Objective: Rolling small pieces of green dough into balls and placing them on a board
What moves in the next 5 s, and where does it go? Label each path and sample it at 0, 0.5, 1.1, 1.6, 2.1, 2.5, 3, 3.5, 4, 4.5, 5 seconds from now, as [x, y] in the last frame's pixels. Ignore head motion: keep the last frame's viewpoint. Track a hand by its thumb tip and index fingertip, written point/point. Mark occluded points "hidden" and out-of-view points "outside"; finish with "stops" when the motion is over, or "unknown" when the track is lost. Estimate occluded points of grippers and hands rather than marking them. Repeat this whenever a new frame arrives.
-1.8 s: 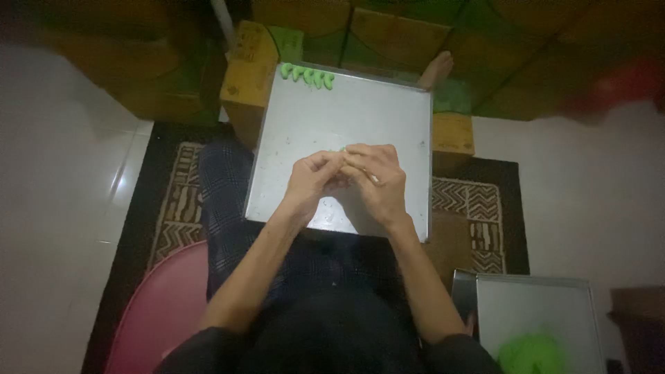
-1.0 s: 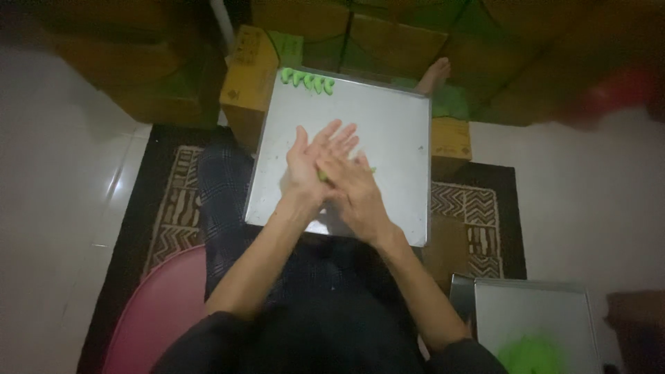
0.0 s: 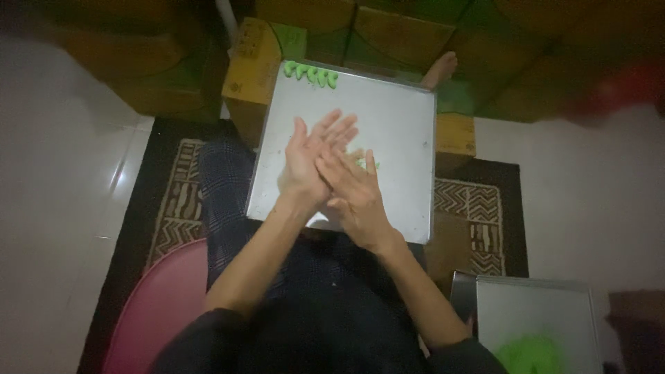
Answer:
small green dough piece: [325, 173] [323, 172] [327, 173] [330, 172] [334, 172] [337, 171] [352, 145] [355, 121] [343, 78] stops
left hand: [295, 119]/[339, 112] [299, 123]/[343, 117] [307, 122]/[349, 119] [302, 120]/[347, 111] [307, 118]/[349, 110] [313, 121]/[354, 115] [339, 142]/[350, 142] [335, 150]/[339, 138] [331, 162]/[335, 152] [328, 164]/[333, 155] [324, 164]/[330, 156]
right hand: [333, 200]/[320, 161] [333, 201]/[327, 159] [333, 177]/[329, 172] [333, 191]/[326, 154] [342, 187]/[329, 150] [342, 178]/[337, 167] [360, 150]/[359, 135] [363, 123]/[364, 112] [353, 77]/[350, 73] [346, 77]/[346, 67] [356, 111]/[355, 99]

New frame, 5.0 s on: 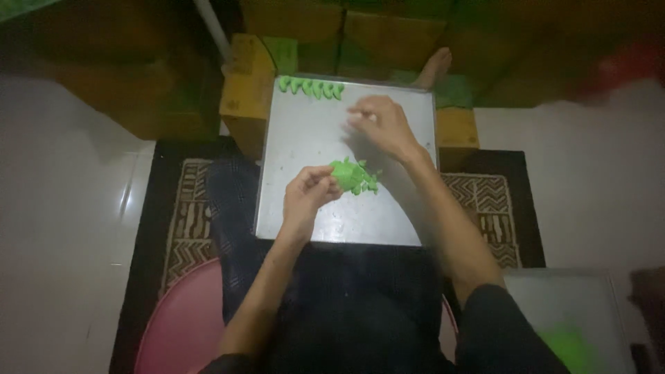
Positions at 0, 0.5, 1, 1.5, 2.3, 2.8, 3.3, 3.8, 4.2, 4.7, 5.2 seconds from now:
small green dough piece: hidden hidden hidden [357, 169] [345, 171] [343, 171] [340, 166] [340, 173] [342, 168] [346, 169] [341, 175]
left hand: [327, 179]/[332, 171] [328, 180]/[333, 172] [328, 182]/[333, 174] [346, 178]/[349, 163] [344, 170]/[352, 163] [346, 168]/[351, 161] [336, 168]/[342, 156] [343, 170]/[348, 164] [339, 170]/[344, 157] [335, 160]/[353, 172] [315, 149]/[350, 145]
right hand: [354, 123]/[352, 111] [356, 192]/[357, 172] [362, 176]/[360, 173] [363, 171]/[364, 165] [352, 176]/[349, 164] [355, 178]/[354, 171] [362, 173]/[359, 156] [351, 176]/[348, 171] [367, 167]/[365, 160] [345, 183]/[348, 157] [345, 177]/[339, 167]

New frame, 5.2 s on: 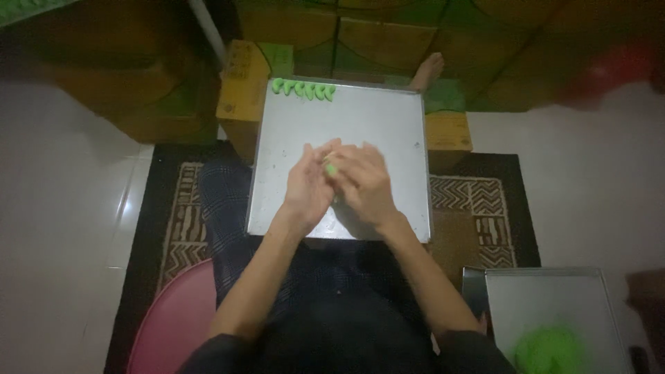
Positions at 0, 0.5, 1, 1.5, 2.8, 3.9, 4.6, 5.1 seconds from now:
small green dough piece: [330, 169] [323, 171] [315, 172] hidden [330, 160] [338, 92] stops
left hand: [305, 145]/[340, 141] [280, 136]/[326, 126] [287, 140]/[336, 131] [279, 139]/[327, 127] [318, 158]/[330, 157] [311, 180]/[318, 170] stops
right hand: [333, 172]/[328, 162] [322, 200]/[311, 174] [325, 193]/[317, 165] [322, 205]/[309, 174] [338, 163]/[336, 154] [342, 90]/[340, 86] [342, 161]/[338, 148] [338, 170]/[334, 161]

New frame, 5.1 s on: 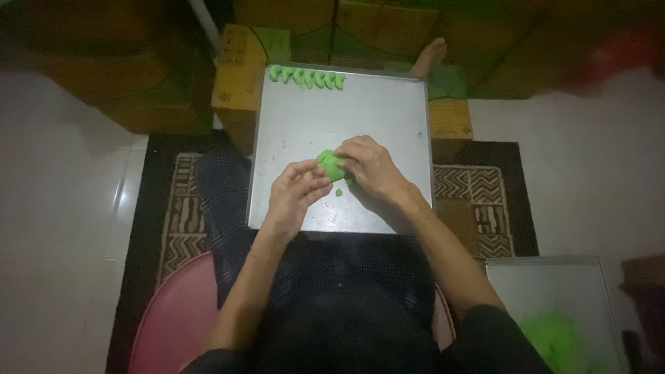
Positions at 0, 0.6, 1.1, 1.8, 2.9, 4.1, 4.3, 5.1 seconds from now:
small green dough piece: hidden [336, 158] [340, 162] [344, 161] hidden hidden [319, 170] [320, 170]
left hand: [310, 172]/[315, 165] [322, 166]/[325, 152] [336, 159]/[343, 151] [336, 158]/[344, 158] [288, 128]/[328, 118] [288, 126]/[338, 114] [289, 129]/[335, 116] [287, 131]/[333, 119]
right hand: [341, 163]/[337, 154] [347, 157]/[347, 151] [347, 163]/[342, 152] [344, 168]/[337, 150] [319, 201]/[315, 175] [332, 200]/[320, 162] [330, 199]/[320, 159] [340, 181]/[324, 155]

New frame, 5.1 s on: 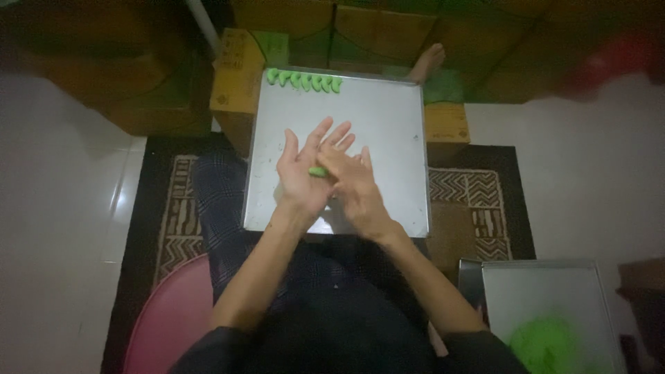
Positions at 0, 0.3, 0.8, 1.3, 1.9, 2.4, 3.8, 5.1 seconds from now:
small green dough piece: [318, 171] [321, 173] [338, 160] [358, 90] [349, 82] [347, 81] [345, 87] [345, 87]
left hand: [285, 133]/[331, 121] [289, 130]/[336, 119] [327, 156]/[338, 155] [324, 168]/[331, 159] [321, 173]/[329, 166] [319, 173]/[326, 165] [316, 176]/[317, 161] [314, 178]/[318, 166]
right hand: [337, 182]/[321, 156] [329, 180]/[324, 167] [345, 163]/[341, 150] [363, 92]/[364, 81] [354, 81]/[350, 79] [349, 92]/[349, 77] [341, 157]/[336, 150] [346, 199]/[337, 179]

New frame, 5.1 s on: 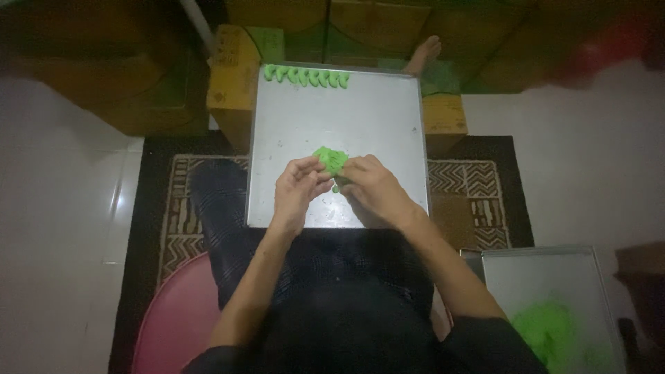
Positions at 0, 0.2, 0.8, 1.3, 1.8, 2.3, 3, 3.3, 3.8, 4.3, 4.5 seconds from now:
left hand: [314, 172]/[318, 159] [315, 171]/[318, 159] [335, 163]/[340, 154] [335, 158]/[339, 150] [335, 159]/[341, 150] [336, 154]/[344, 150] [330, 154]/[338, 144] [335, 155]/[341, 145] [332, 152]/[343, 155] [311, 144]/[318, 131] [311, 145]/[318, 135]
right hand: [347, 192]/[338, 173] [345, 181]/[341, 171] [349, 169]/[341, 147] [344, 169]/[340, 148] [346, 164]/[342, 158] [346, 165]/[341, 149] [356, 157]/[350, 152] [349, 157]/[345, 148] [347, 161]/[340, 151] [354, 170]/[352, 159] [348, 176]/[346, 174]

